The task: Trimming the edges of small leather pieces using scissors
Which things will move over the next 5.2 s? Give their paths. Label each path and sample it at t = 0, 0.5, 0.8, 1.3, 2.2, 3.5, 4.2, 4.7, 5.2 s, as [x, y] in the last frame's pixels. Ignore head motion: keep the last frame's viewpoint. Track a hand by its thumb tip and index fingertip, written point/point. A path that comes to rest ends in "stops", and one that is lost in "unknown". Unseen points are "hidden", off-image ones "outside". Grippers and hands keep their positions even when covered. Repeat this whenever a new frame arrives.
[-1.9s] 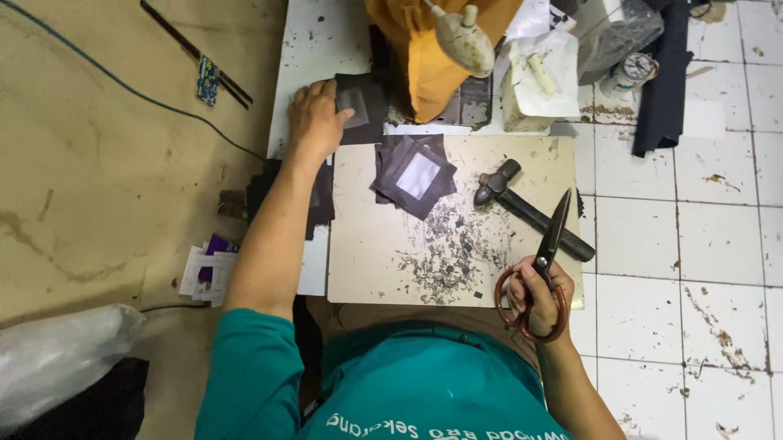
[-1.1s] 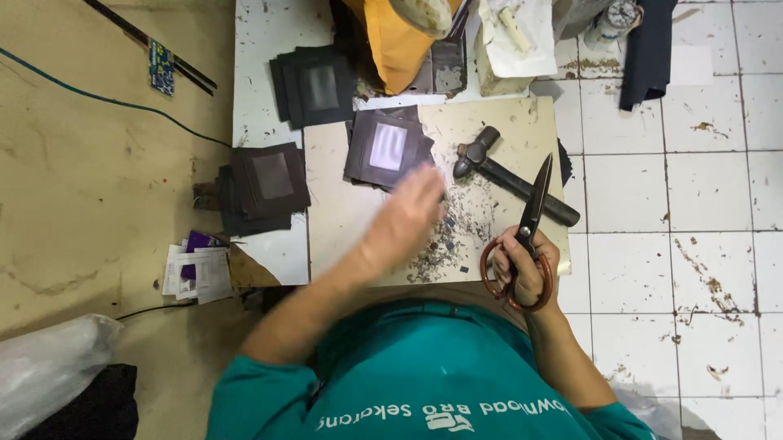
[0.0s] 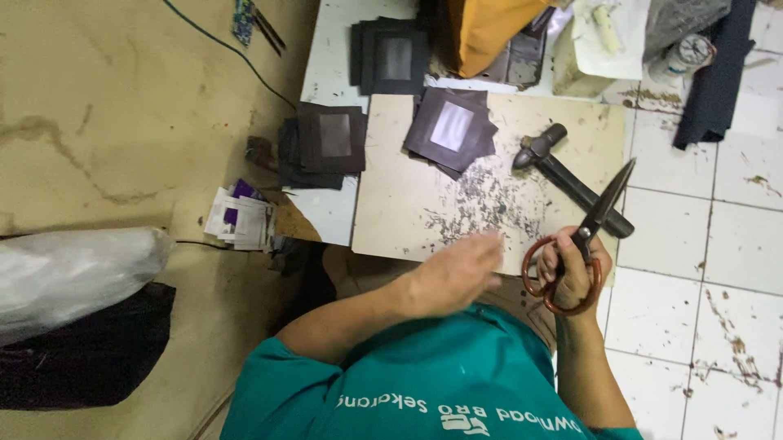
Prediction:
large scissors with red-brown handles: [581, 238] [577, 234] [570, 234] [549, 217] [566, 268] [491, 282] [514, 246] [517, 277] [504, 302]
brown leather piece with clear window: [334, 136] [339, 136] [343, 148] [501, 250] [513, 216] [514, 218] [468, 261] [472, 268] [489, 267]
left hand: [504, 281]/[510, 256] [339, 135]/[335, 101] [343, 133]/[348, 131] [447, 229]/[478, 203] [467, 207]/[471, 197] [466, 208]/[473, 203] [472, 238]/[476, 220] [472, 255]/[480, 238] [485, 258]/[495, 244]
right hand: [564, 233]/[556, 235] [561, 228]/[555, 232] [554, 231]/[548, 234] [507, 227]/[518, 220] [544, 272]/[522, 282] [500, 279]/[469, 304] [484, 246]/[489, 236] [490, 278]/[493, 265] [492, 303]/[487, 296]

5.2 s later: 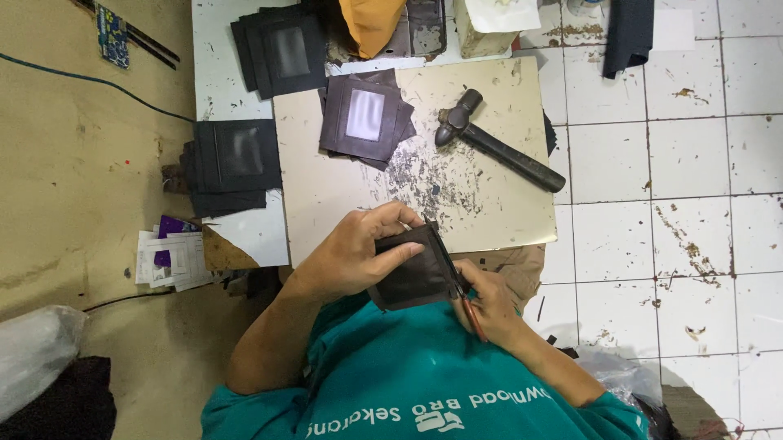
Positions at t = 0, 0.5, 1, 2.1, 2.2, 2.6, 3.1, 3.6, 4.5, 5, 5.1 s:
large scissors with red-brown handles: [456, 282] [458, 285] [491, 244] [507, 239] [507, 240] [508, 242] [505, 240] [505, 248] [460, 272] [455, 279] [455, 279]
brown leather piece with clear window: [411, 269] [413, 270] [436, 242] [445, 250] [444, 252] [446, 250] [447, 242] [449, 231] [406, 270] stops
left hand: [420, 249]/[428, 231] [420, 248]/[430, 229] [421, 234]/[406, 209] [423, 221]/[426, 210] [423, 222]/[426, 212] [424, 224]/[427, 214] [426, 225]/[428, 217] [426, 220]/[430, 212] [412, 240]/[424, 204] [411, 242]/[426, 216] [411, 241]/[425, 216]
right hand: [446, 285]/[438, 280] [445, 277]/[433, 280] [481, 250]/[476, 245] [523, 241]/[520, 227] [528, 239]/[520, 228] [545, 229]/[521, 227] [532, 236]/[523, 231] [478, 249]/[488, 222] [448, 281]/[440, 275] [440, 270]/[433, 279] [439, 270]/[434, 280]

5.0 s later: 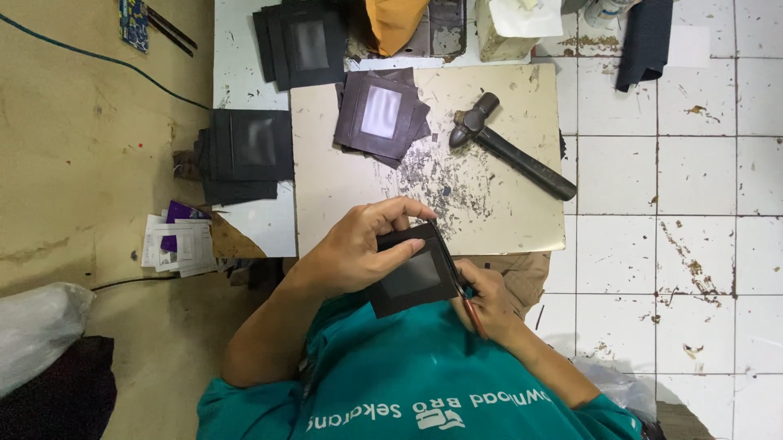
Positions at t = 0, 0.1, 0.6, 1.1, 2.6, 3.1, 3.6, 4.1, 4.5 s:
large scissors with red-brown handles: [460, 284] [460, 284] [461, 286] [536, 237] [560, 190] [563, 189] [561, 187] [540, 196] [490, 205]
brown leather piece with clear window: [411, 271] [411, 271] [413, 270] [375, 123] [374, 117] stops
black leather piece with clear window: [254, 143] [254, 143] [254, 143] [254, 143] [254, 143] [254, 143] [266, 138] [336, 210] [439, 244]
left hand: [420, 245]/[436, 219] [420, 244]/[435, 219] [420, 244]/[437, 221] [369, 94]/[363, 50] [457, 232]/[448, 231] [465, 326]/[478, 313] [263, 135]/[235, 91] [295, 206]/[314, 203] [388, 211]/[401, 190]
right hand: [445, 274]/[438, 283] [444, 274]/[439, 283] [446, 282]/[442, 287] [515, 236]/[507, 246] [541, 185]/[534, 190] [543, 191]/[538, 197] [543, 189]/[540, 196] [504, 210]/[502, 203] [454, 224]/[465, 201]

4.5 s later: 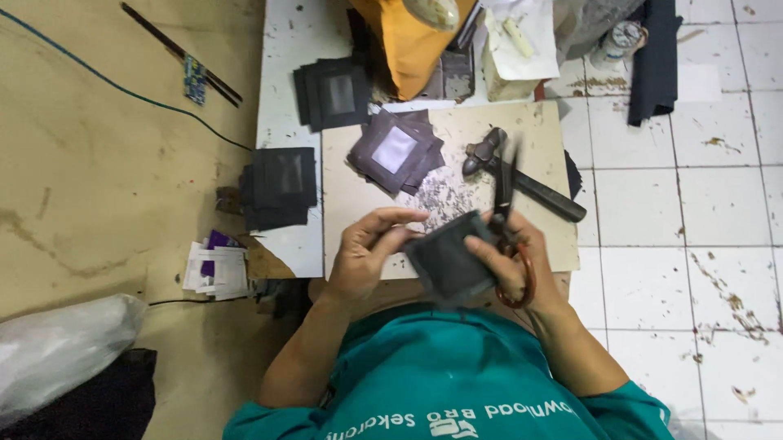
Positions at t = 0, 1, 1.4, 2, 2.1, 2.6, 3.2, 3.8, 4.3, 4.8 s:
large scissors with red-brown handles: [500, 222] [487, 283] [459, 295] [460, 297] [461, 298] [499, 272] [499, 249] [481, 312] [478, 314] [514, 277]
black leather piece with clear window: [454, 258] [460, 229] [465, 232] [468, 231] [469, 232] [453, 240] [433, 296] [435, 294] [434, 293] [458, 271]
left hand: [407, 227]/[418, 209] [420, 223]/[422, 214] [421, 230]/[424, 219] [425, 232]/[428, 225] [425, 233]/[430, 226] [424, 229]/[425, 206] [438, 274]/[449, 260] [433, 269]/[447, 255] [432, 272]/[447, 259] [439, 264]/[433, 237]
right hand: [467, 241]/[478, 220] [512, 292]/[460, 283] [480, 294]/[440, 312] [484, 294]/[443, 316] [483, 296]/[442, 315] [454, 278]/[472, 265] [465, 261]/[468, 249] [472, 306]/[461, 306] [467, 306]/[462, 317] [480, 290]/[487, 278]

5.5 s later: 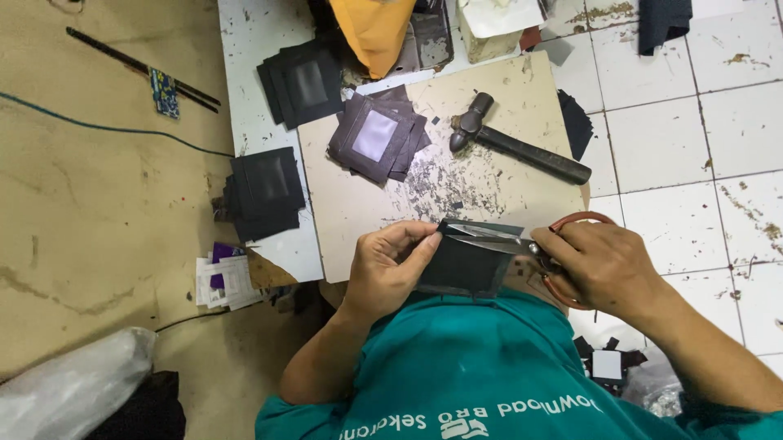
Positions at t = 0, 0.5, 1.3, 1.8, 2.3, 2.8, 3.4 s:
large scissors with red-brown handles: [531, 247] [530, 238] [529, 245] [467, 244] [482, 266] [477, 282] [504, 254]
black leather piece with clear window: [467, 259] [474, 260] [475, 259] [452, 246] [422, 275] [425, 274] [418, 259]
left hand: [438, 242]/[440, 231] [442, 243]/[444, 239] [439, 240]/[441, 240] [441, 255]/[434, 228] [425, 248]/[433, 212] [429, 251]/[440, 227] [421, 236]/[425, 230]
right hand: [554, 264]/[535, 236] [566, 222]/[539, 225] [542, 263]/[537, 238] [459, 255]/[456, 228] [463, 275]/[463, 271] [462, 281]/[458, 288] [484, 261]/[484, 263]

